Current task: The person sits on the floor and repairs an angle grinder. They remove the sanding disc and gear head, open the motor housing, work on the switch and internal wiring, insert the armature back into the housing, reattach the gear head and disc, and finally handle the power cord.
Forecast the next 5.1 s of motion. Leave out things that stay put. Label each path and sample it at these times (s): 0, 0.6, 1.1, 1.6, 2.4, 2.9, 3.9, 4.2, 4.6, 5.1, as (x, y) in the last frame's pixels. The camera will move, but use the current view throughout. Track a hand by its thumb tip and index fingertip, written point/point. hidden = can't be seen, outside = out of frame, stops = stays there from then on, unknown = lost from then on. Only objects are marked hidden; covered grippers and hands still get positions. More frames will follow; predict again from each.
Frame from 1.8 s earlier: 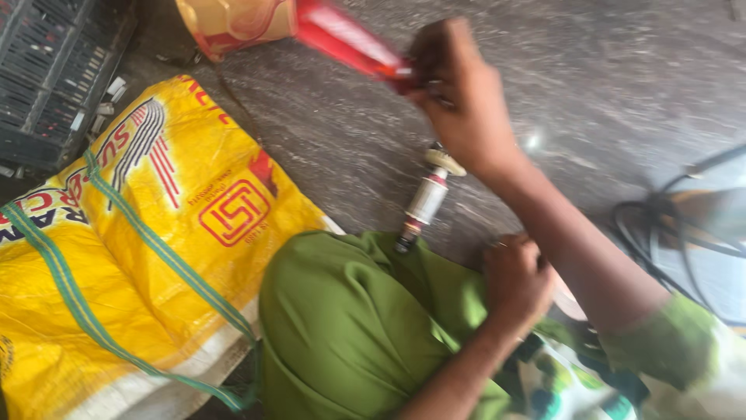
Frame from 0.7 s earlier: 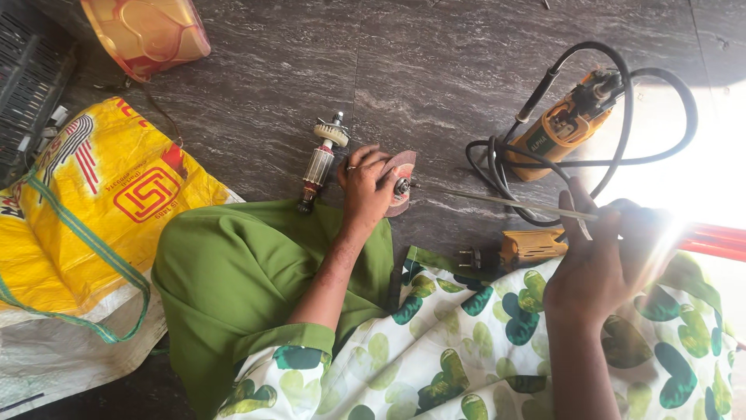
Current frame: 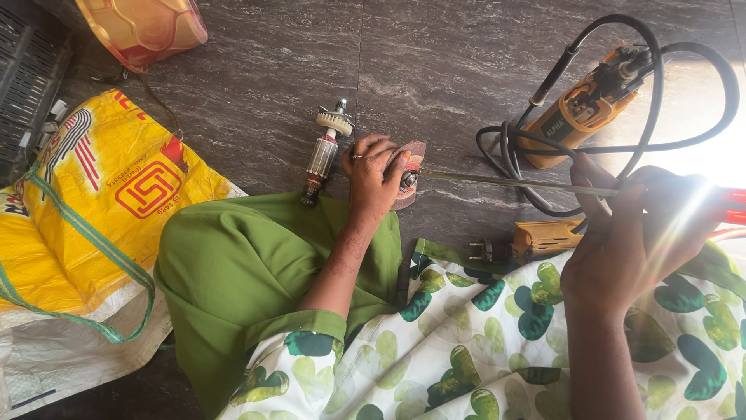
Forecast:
red-handled screwdriver: (606, 192) (589, 156) (547, 77) (566, 99) (535, 144) (554, 84) (534, 115) (495, 154) (643, 187) (551, 146)
gear head with sanding disc: (406, 177) (408, 180) (409, 186) (412, 190) (413, 193) (415, 182) (417, 184) (411, 173) (401, 165) (413, 183)
left hand: (409, 155)/(403, 154) (413, 157)/(406, 157) (419, 157)/(411, 170) (420, 169)/(415, 188) (424, 173)/(420, 184) (423, 163)/(415, 177) (426, 161)/(420, 181) (434, 169)/(438, 173) (430, 187)/(428, 182) (392, 152)/(397, 154)
right hand: (623, 191)/(642, 174) (592, 151)/(673, 108) (626, 20)/(615, 19) outside/(617, 53) (646, 102)/(531, 142) outside/(582, 66) (714, 119)/(540, 92) (609, 117)/(503, 124) outside/(683, 196) (531, 154)/(540, 134)

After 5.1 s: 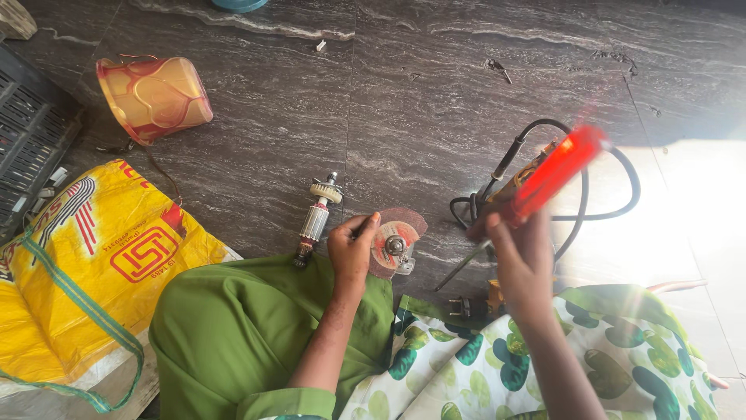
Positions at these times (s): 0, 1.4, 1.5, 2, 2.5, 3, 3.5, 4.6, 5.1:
red-handled screwdriver: (513, 213) (463, 287) (465, 291) (500, 288) (499, 279) (467, 310) (455, 216) (417, 152) (417, 152)
gear head with sanding disc: (395, 244) (389, 220) (390, 221) (392, 224) (389, 223) (386, 226) (367, 224) (393, 252) (410, 263)
left hand: (375, 216)/(380, 218) (361, 196)/(372, 198) (366, 192)/(376, 194) (374, 191)/(383, 193) (369, 192)/(378, 193) (366, 194)/(374, 194) (339, 198)/(349, 196) (362, 226)/(376, 235) (399, 228)/(404, 238)
right hand: (497, 220)/(503, 203) (472, 304)/(464, 282) (470, 301)/(465, 280) (514, 322)/(505, 282) (507, 322)/(498, 279) (485, 322)/(469, 279) (464, 229)/(456, 200) (395, 273)/(400, 253) (425, 260)/(435, 246)

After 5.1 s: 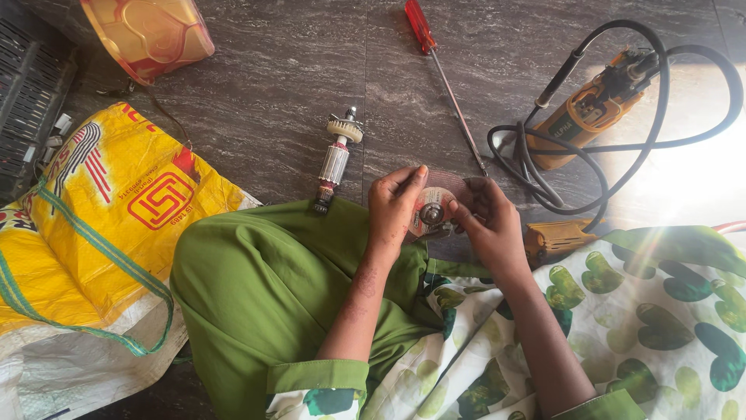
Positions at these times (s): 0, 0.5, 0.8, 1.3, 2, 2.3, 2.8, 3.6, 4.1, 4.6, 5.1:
gear head with sanding disc: (435, 207) (453, 197) (469, 208) (473, 208) (449, 224) (441, 214) (447, 201) (456, 220) (462, 219) (471, 203) (469, 218)
left hand: (424, 170)/(428, 180) (444, 186)/(446, 172) (459, 240)/(451, 176) (472, 231)/(461, 178) (435, 253)/(445, 209) (433, 241)/(422, 146) (434, 218)/(411, 184) (443, 234)/(434, 220) (450, 234)/(438, 217) (446, 214)/(435, 219) (460, 221)/(454, 208)
right hand: (451, 203)/(462, 188) (472, 200)/(474, 190) (488, 206)/(487, 202) (490, 209)/(492, 211) (466, 232)/(481, 208) (444, 229)/(438, 179) (456, 212)/(485, 196) (475, 222)/(484, 212) (471, 228)/(490, 217) (467, 231)/(475, 217) (491, 210)/(496, 201)

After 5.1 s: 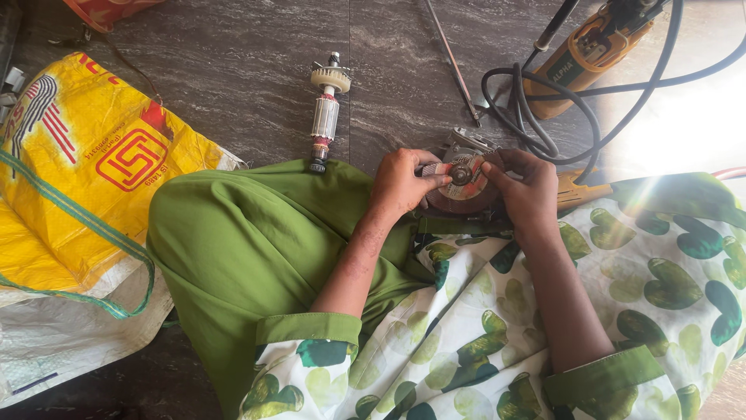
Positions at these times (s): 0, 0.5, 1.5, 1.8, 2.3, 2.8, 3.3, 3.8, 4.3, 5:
gear head with sanding disc: (462, 175) (458, 159) (455, 151) (455, 148) (456, 143) (463, 149) stops
left hand: (452, 178)/(447, 166) (444, 154)/(444, 155) (435, 147)/(434, 155) (442, 151)/(430, 157) (434, 149)/(435, 143) (385, 106)/(384, 97) (381, 116)/(327, 93) (437, 169)/(435, 153) (438, 162)/(445, 159) (450, 151)/(446, 151)
right hand: (485, 166)/(489, 157) (486, 144)/(486, 135) (490, 135)/(480, 128) (476, 143)/(479, 139) (482, 140)/(475, 140) (484, 141)/(488, 134) (484, 144)/(487, 137) (483, 145)/(486, 138) (490, 143)/(491, 139) (495, 140)/(492, 138)

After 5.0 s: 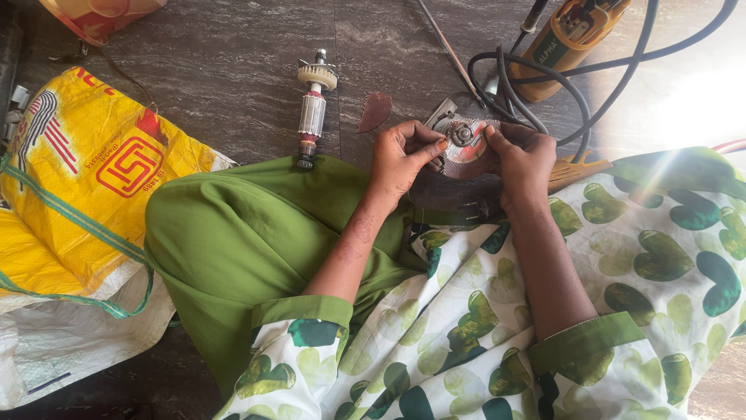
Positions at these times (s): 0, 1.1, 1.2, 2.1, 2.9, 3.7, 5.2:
gear head with sanding disc: (462, 139) (459, 135) (459, 135) (431, 175) (339, 116) (271, 115) (261, 138)
yellow grinder motor housing: (563, 42) (563, 42) (563, 42) (563, 42) (563, 42) (563, 42) (460, 103)
black power cord: (571, 73) (571, 73) (571, 73) (571, 73) (571, 73) (571, 73) (476, 39)
left hand: (445, 142)/(441, 142) (444, 156)/(434, 144) (445, 156)/(437, 145) (437, 139)/(421, 142) (292, 123)/(300, 127) (224, 112)/(235, 130) (443, 133)/(401, 67)
right hand: (490, 127)/(488, 126) (490, 129)/(489, 128) (490, 130)/(488, 128) (493, 115)/(474, 117) (464, 154)/(464, 150) (445, 149)/(468, 110) (469, 114)/(447, 53)

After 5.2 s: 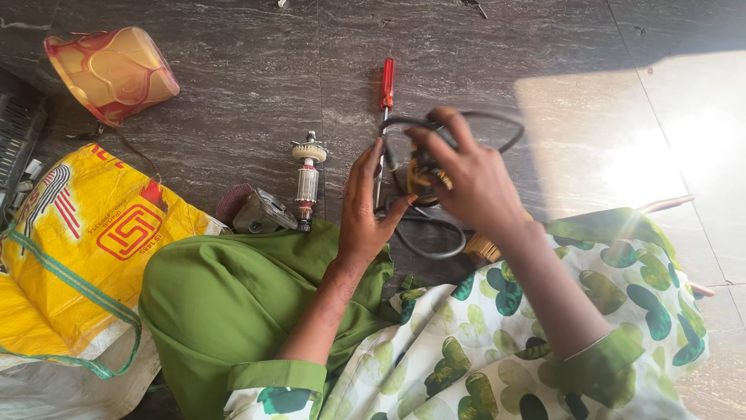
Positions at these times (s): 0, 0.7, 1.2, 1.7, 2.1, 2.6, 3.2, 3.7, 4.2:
yellow grinder motor housing: (429, 173) (392, 176) (371, 172) (376, 177) (394, 178) (519, 155) (622, 132) (555, 144) (556, 154)
yellow ribbed rear cover: (484, 246) (484, 246) (484, 246) (484, 246) (484, 246) (484, 246) (410, 185) (402, 178) (411, 175)
black power cord: (437, 124) (442, 195) (357, 248) (377, 223) (355, 218) (342, 207) (315, 114) (386, 116) (393, 118)
left hand: (415, 198)/(376, 145) (390, 188)/(340, 141) (351, 178)/(301, 147) (325, 181)/(299, 168) (321, 176)/(333, 168) (319, 151)/(362, 176) (297, 62)/(298, 70) (321, 134)/(315, 125) (431, 206)/(379, 154)
right hand: (437, 182)/(415, 134) (486, 198)/(468, 188) (371, 287)/(359, 252) (441, 183)/(458, 159) (417, 221)/(444, 163) (576, 173)/(573, 150) (678, 179)/(648, 162) (601, 179)/(617, 143) (605, 178)/(599, 150)

